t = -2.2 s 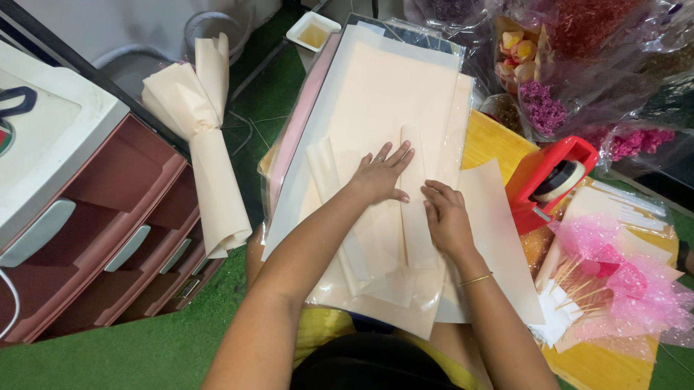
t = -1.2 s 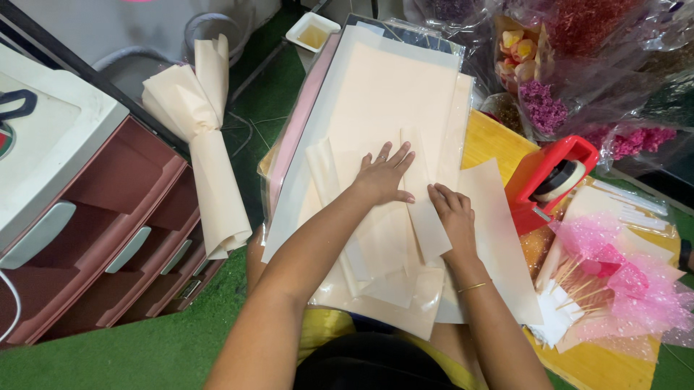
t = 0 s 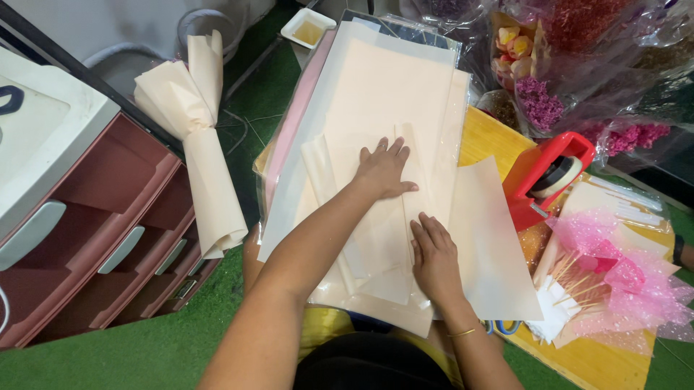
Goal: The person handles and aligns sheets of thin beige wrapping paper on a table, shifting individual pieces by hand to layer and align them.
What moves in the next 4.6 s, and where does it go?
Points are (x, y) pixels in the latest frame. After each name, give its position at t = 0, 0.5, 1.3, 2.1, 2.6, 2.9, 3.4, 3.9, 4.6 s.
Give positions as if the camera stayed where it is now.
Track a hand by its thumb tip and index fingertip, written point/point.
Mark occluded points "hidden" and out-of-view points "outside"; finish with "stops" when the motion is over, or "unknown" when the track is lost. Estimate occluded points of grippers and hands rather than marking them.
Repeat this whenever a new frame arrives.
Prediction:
left hand: (415, 185)/(408, 151) (415, 187)/(404, 150) (420, 190)/(404, 150) (419, 188)/(403, 149) (421, 187)/(404, 148) (421, 190)/(403, 149) (421, 192)/(403, 149) (416, 203)/(403, 148) (412, 205)/(403, 148)
right hand: (415, 239)/(413, 223) (414, 240)/(412, 223) (416, 240)/(413, 224) (412, 242)/(433, 213) (418, 241)/(421, 220) (421, 244)/(420, 225) (424, 253)/(424, 235) (417, 266)/(421, 244) (355, 284)/(346, 261)

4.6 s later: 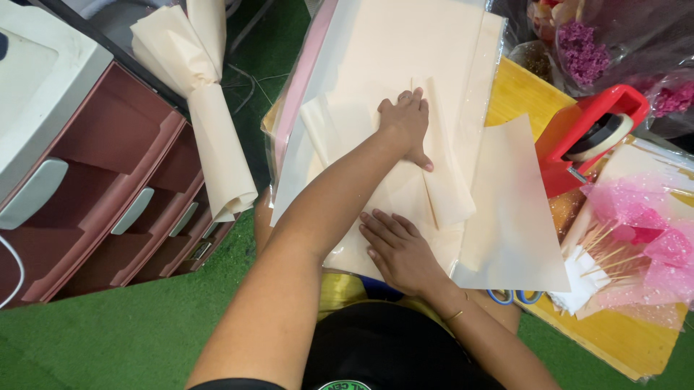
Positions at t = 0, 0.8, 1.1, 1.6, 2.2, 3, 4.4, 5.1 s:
right hand: (368, 250)/(359, 227) (444, 217)/(447, 208) (446, 218)/(446, 209) (448, 225)/(445, 214) (583, 167)/(574, 166) (567, 192)/(563, 194) (434, 131)/(440, 115) (447, 128)/(448, 133)

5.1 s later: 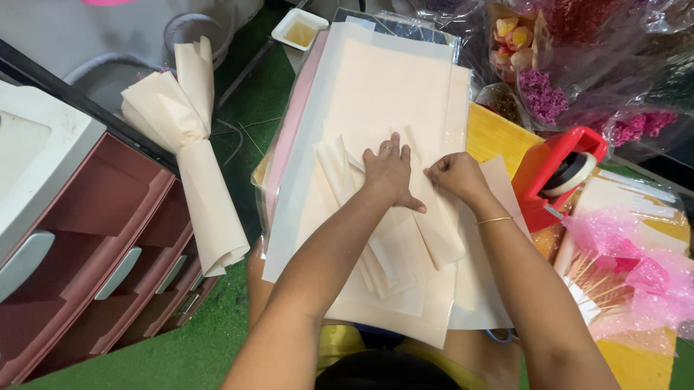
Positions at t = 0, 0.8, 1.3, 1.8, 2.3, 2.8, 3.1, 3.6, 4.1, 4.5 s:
left hand: (426, 213)/(406, 151) (427, 213)/(405, 149) (429, 214)/(405, 147) (430, 214)/(409, 139) (428, 213)/(409, 134) (430, 213)/(407, 134) (428, 214)/(407, 138) (429, 213)/(411, 152) (424, 218)/(430, 205) (432, 260)/(420, 234)
right hand: (431, 172)/(432, 176) (561, 199)/(559, 204) (535, 219)/(533, 224) (428, 189)/(421, 154) (405, 183)/(409, 160) (408, 179)/(418, 144) (422, 187)/(413, 181) (443, 267)/(431, 257) (450, 274)/(431, 261) (509, 250)/(509, 240)

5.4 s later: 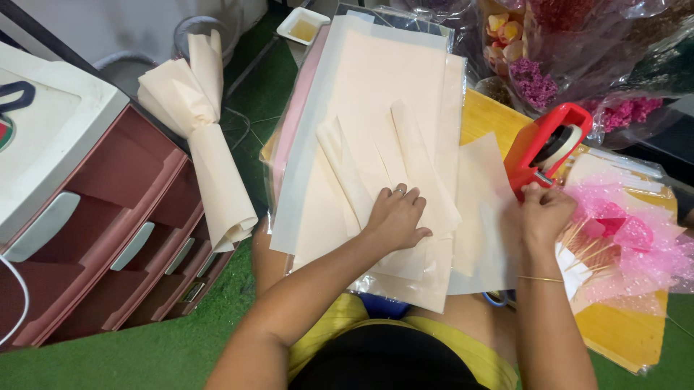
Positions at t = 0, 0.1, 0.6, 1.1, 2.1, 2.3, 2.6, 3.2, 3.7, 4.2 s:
folded beige wrapping paper: (420, 169) (418, 165) (418, 169) (421, 167) (417, 171) (417, 169) (453, 156) (480, 212) (471, 210) (462, 192)
left hand: (431, 232)/(416, 204) (431, 233)/(416, 205) (427, 234)/(419, 200) (424, 235)/(418, 193) (422, 237)/(418, 196) (419, 237)/(421, 197) (441, 230)/(405, 180) (436, 259)/(427, 247) (453, 273)/(438, 258) (451, 251)/(440, 225)
right hand: (534, 184)/(523, 190) (534, 194)/(524, 204) (443, 238)/(451, 217) (434, 235)/(440, 232) (429, 188)/(453, 186) (427, 184)/(440, 186) (454, 198)/(462, 197) (512, 177)/(540, 154) (525, 158)/(527, 139) (469, 199)/(501, 164)

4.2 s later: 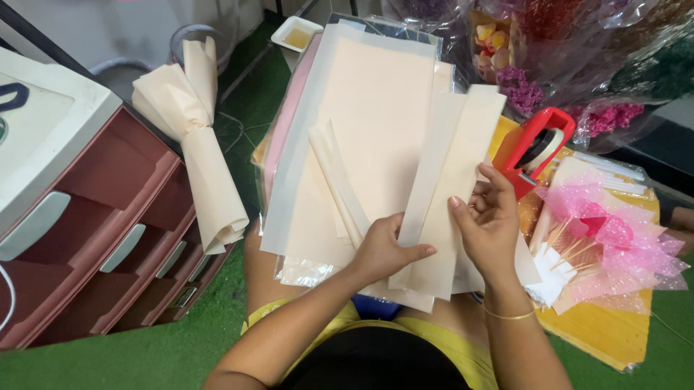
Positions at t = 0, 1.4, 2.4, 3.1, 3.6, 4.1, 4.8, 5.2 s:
folded beige wrapping paper: (448, 193) (410, 178) (410, 180) (419, 177) (407, 180) stops
left hand: (436, 250)/(427, 225) (391, 190)/(380, 156) (390, 192)/(395, 184) (388, 195)/(396, 185) (393, 192)/(389, 188) (387, 194)/(386, 191) (377, 157)/(389, 146) (380, 160)/(392, 149)
right hand: (454, 200)/(485, 166) (432, 219)/(444, 208) (405, 163)/(415, 156) (415, 156)/(422, 150) (406, 164)/(414, 157) stops

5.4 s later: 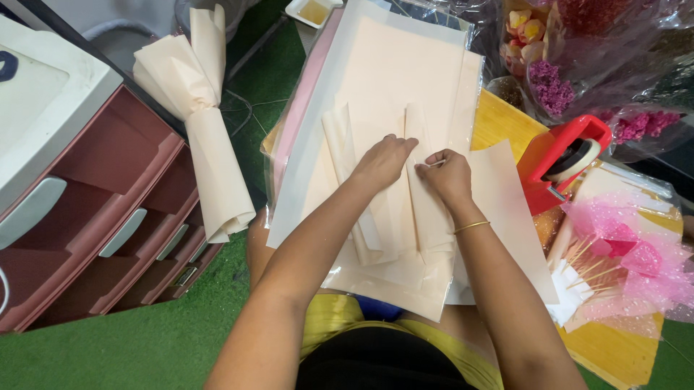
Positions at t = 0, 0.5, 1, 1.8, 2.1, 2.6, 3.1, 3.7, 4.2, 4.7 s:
folded beige wrapping paper: (425, 181) (421, 184) (422, 187) (460, 172) (485, 223) (482, 215) (468, 219) (455, 211) (453, 204) (474, 190)
pleated beige wrapping paper: (350, 181) (350, 181) (350, 181) (350, 181) (350, 181) (350, 181) (350, 181) (350, 181) (352, 187) (382, 192)
left hand: (398, 158)/(411, 150) (409, 159)/(409, 151) (417, 142)/(408, 136) (447, 214)/(422, 170) (451, 253)/(447, 222) (454, 252)/(445, 246) (458, 221)/(443, 209) (459, 182)/(442, 173) (367, 176)/(315, 149) (374, 196)/(369, 191)
right hand: (420, 170)/(428, 165) (418, 197)/(412, 184) (422, 226)/(410, 213) (453, 221)/(459, 209) (502, 198)/(513, 178) (470, 214)/(474, 202) (453, 228)/(461, 219) (421, 258)/(436, 241) (439, 261)/(443, 245) (441, 250)/(446, 235)

